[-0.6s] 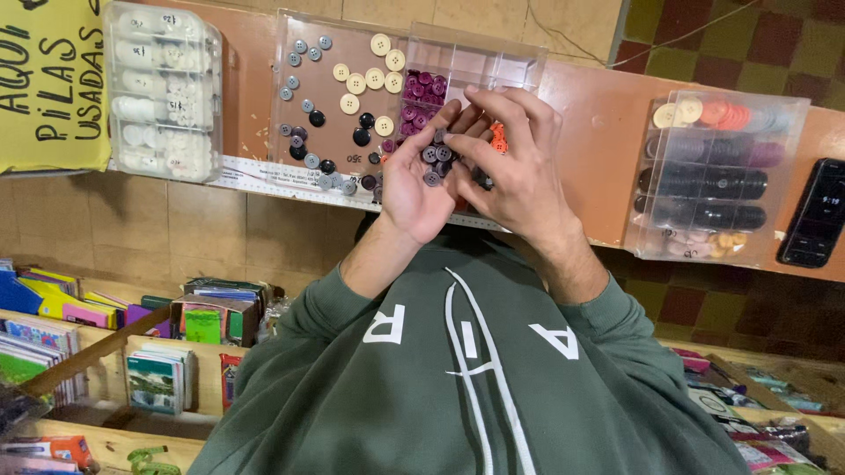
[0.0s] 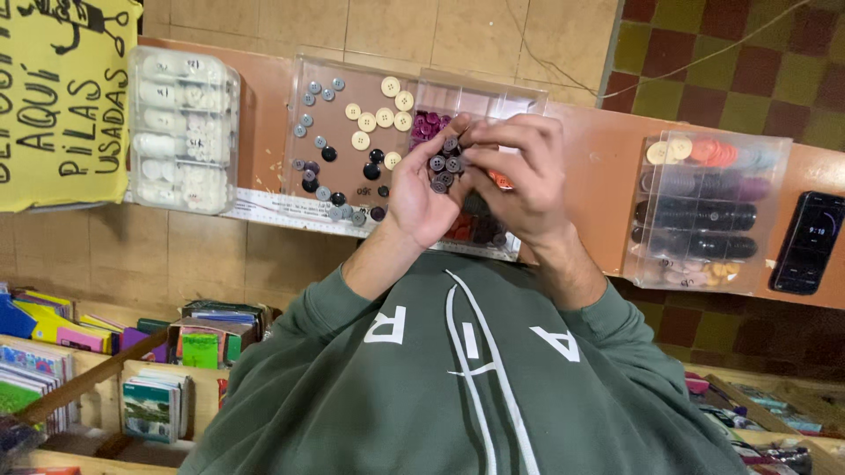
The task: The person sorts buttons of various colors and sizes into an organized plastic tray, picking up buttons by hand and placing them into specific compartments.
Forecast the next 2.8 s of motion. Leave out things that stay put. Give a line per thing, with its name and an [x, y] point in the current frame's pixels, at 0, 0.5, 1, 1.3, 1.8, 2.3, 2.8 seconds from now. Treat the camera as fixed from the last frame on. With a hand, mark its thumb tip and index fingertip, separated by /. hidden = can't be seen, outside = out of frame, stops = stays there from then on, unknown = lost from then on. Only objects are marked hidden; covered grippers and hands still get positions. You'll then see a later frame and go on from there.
handful of gray-purple buttons: [445, 165] [414, 144] [425, 149] [429, 139] [418, 125] [429, 119] [443, 131]
left hand: [437, 138]/[461, 117] [403, 122]/[423, 95] [414, 122]/[434, 92] [421, 113]/[439, 84] [411, 103]/[426, 75] [423, 94]/[444, 66] [440, 95]/[458, 72]
right hand: [460, 163]/[462, 153] [492, 133]/[492, 118] [435, 148]/[437, 133] [448, 130]/[443, 119] [479, 128]/[478, 118] [471, 106]/[471, 86] [455, 100]/[455, 92]

